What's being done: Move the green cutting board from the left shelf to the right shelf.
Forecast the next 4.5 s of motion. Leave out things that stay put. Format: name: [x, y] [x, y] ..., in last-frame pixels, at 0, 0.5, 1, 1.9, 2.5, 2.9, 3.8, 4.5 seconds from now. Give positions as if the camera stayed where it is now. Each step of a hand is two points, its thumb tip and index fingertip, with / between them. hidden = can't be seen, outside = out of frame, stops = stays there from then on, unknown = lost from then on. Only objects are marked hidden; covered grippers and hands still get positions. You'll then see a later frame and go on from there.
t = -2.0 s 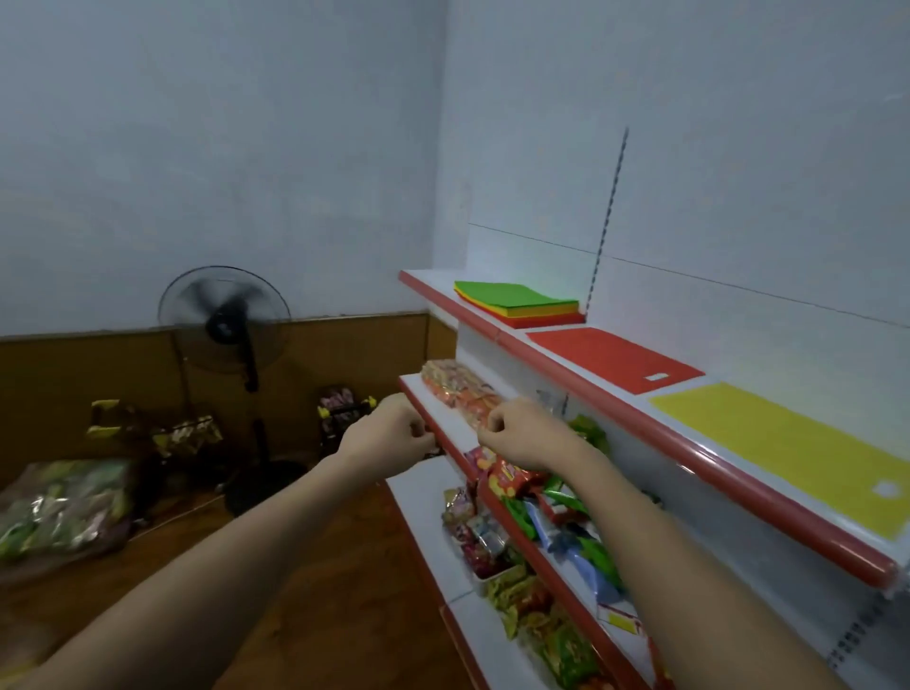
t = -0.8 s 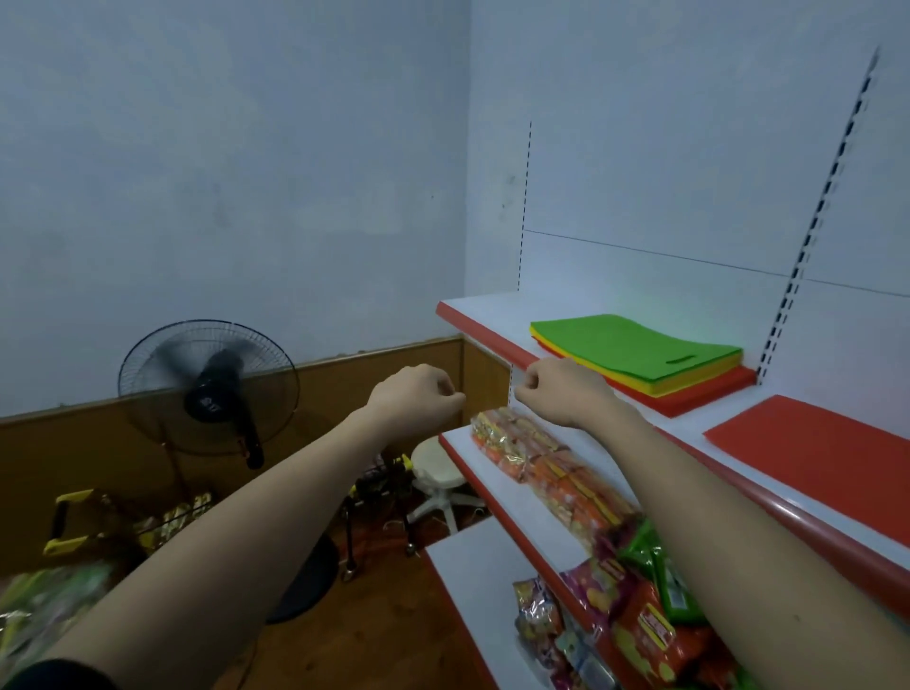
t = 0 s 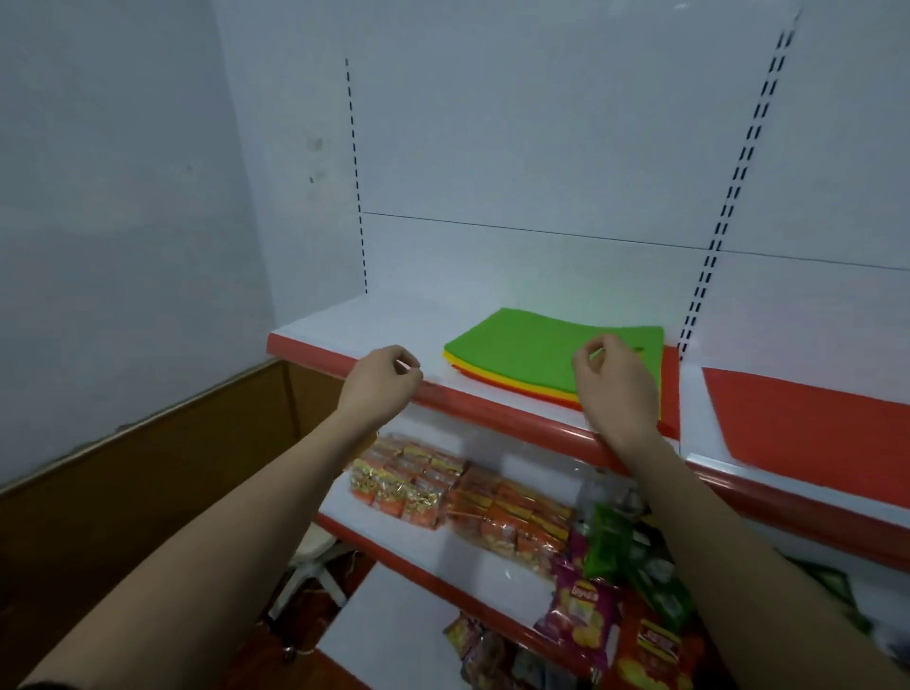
green cutting board: [555, 350] [555, 350] [568, 354] [569, 346] outside hidden hidden hidden
left hand: [415, 368]/[418, 369] [479, 346]/[471, 336] [495, 352]/[473, 346] [476, 340]/[480, 316] [721, 503]/[769, 456] outside outside outside
right hand: [582, 348]/[585, 355] [647, 374]/[663, 369] [673, 388]/[663, 360] [711, 429]/[684, 376] outside unknown

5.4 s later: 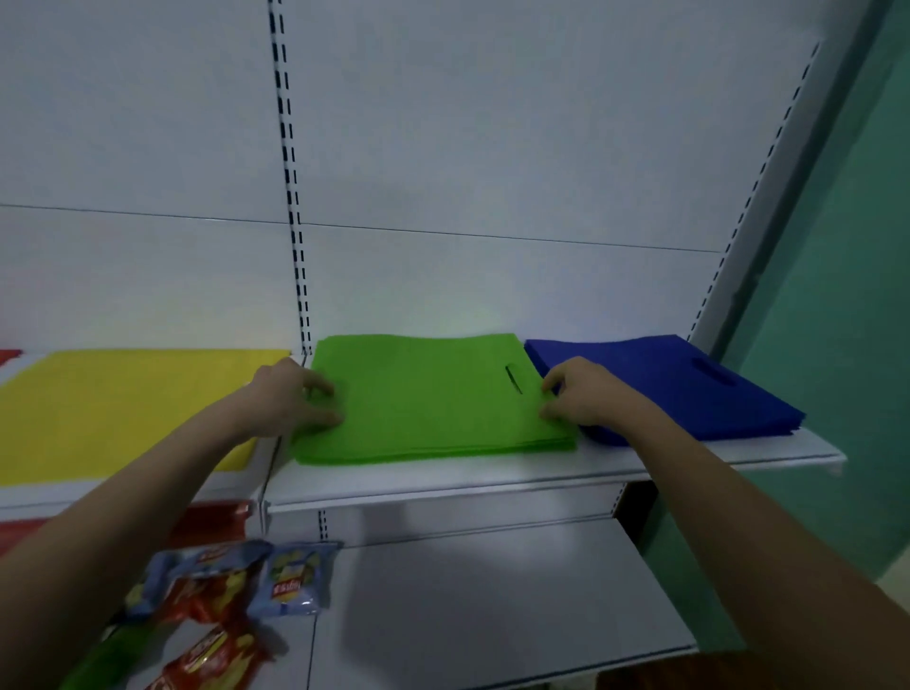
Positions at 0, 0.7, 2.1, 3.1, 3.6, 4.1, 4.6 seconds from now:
left hand: [344, 420]/[330, 390] [48, 562]/[21, 561] unknown
right hand: [543, 409]/[543, 390] [131, 526]/[194, 547] unknown

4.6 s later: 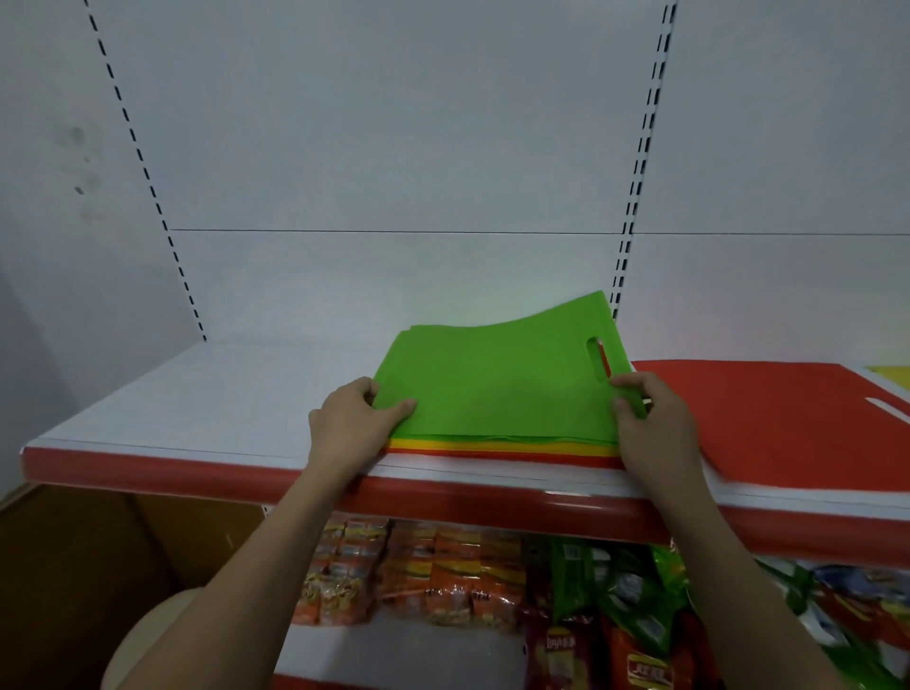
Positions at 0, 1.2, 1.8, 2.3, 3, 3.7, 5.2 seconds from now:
green cutting board: [505, 380] [895, 568] hidden hidden hidden outside outside
left hand: [411, 396]/[383, 409] [627, 519]/[653, 447] outside unknown
right hand: [621, 403]/[609, 384] outside unknown

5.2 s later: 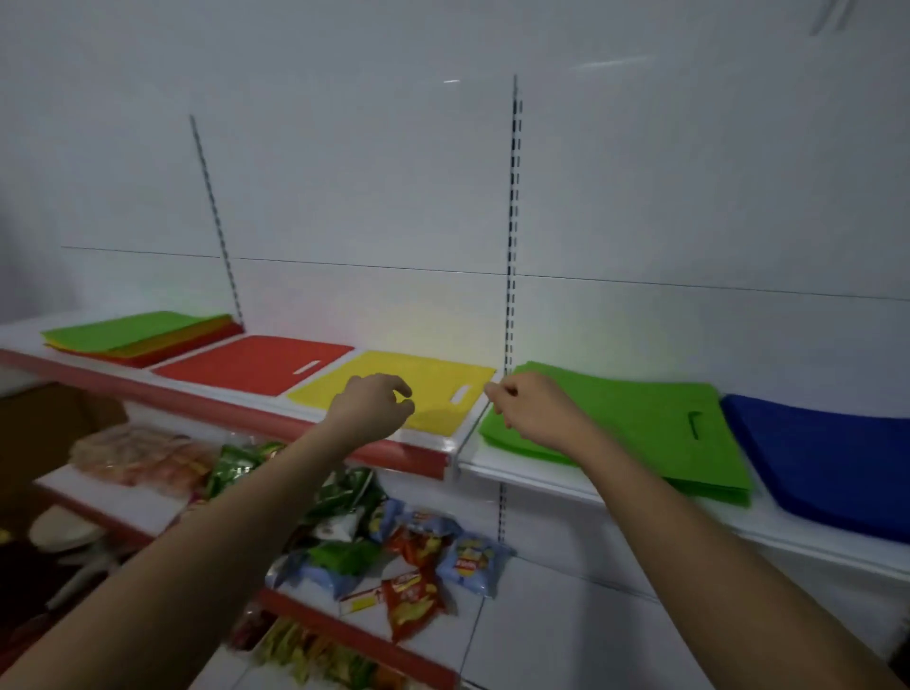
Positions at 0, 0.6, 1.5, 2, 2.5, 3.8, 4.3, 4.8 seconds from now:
green cutting board: [125, 330] [125, 330] [125, 330] [125, 330] [125, 330] [121, 328] [100, 311] [43, 318]
left hand: [412, 400]/[410, 395] [62, 452]/[62, 458] outside outside outside [95, 332]/[102, 327] [79, 318]/[71, 314] [34, 330]/[59, 313]
right hand: [487, 382]/[513, 415] [112, 440]/[148, 454] outside outside outside [162, 340]/[162, 331] [141, 322]/[139, 316] [42, 331]/[64, 314]

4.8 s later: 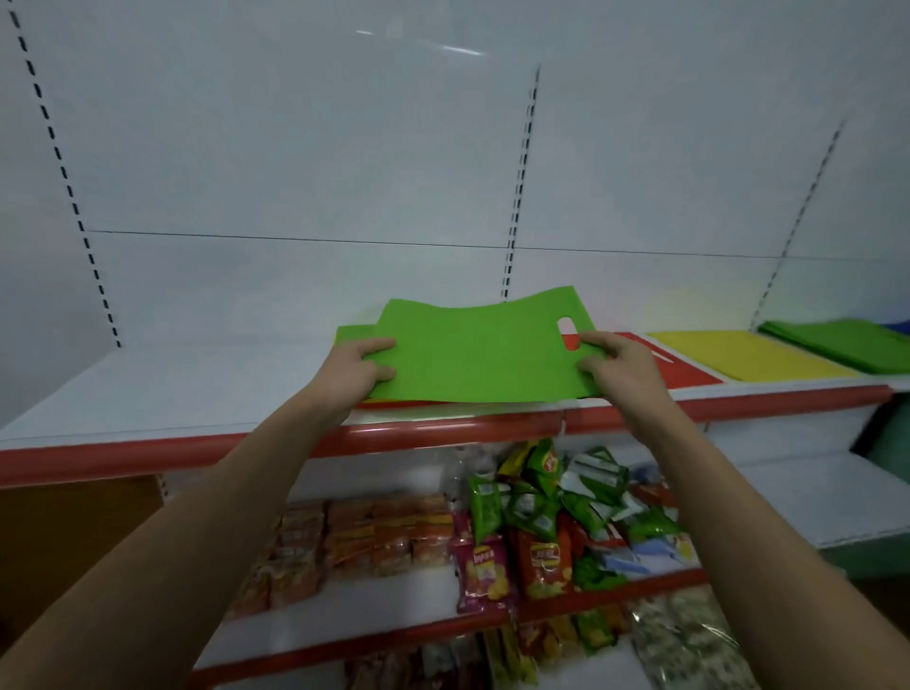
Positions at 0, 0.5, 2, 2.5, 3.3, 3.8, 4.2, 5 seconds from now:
green cutting board: [481, 351] [713, 410] outside outside [900, 340] outside outside hidden
left hand: [392, 379]/[394, 345] [593, 419]/[592, 382] outside outside [860, 354]/[828, 340] [855, 347]/[829, 342] [909, 356]/[881, 355] outside
right hand: [588, 364]/[576, 337] [887, 470]/[871, 425] outside outside outside outside outside outside

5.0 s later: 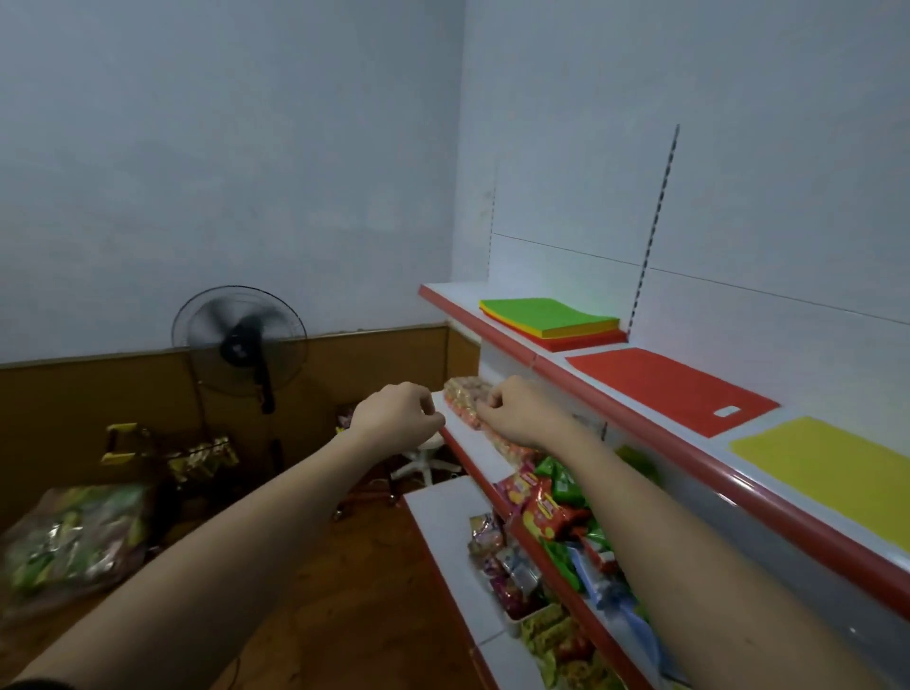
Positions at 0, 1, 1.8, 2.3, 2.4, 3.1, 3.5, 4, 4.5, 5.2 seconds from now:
green cutting board: [547, 313] [547, 313] [547, 313] [547, 313] [542, 318] [544, 318] [529, 302] [521, 319] [543, 380] [677, 574]
left hand: [445, 412]/[433, 418] [410, 323]/[406, 326] [471, 298]/[471, 298] [502, 307]/[504, 302] [503, 307]/[504, 301] [506, 307]/[504, 303] [495, 290]/[495, 290] [486, 308]/[509, 289] [508, 357]/[539, 344] [607, 489]/[675, 474]
right hand: [477, 406]/[498, 424] [432, 325]/[439, 335] [510, 295]/[509, 298] [561, 329]/[566, 323] [565, 330]/[565, 324] [561, 326]/[563, 322] [544, 302]/[543, 295] [509, 324]/[528, 314] [496, 406]/[531, 399] outside

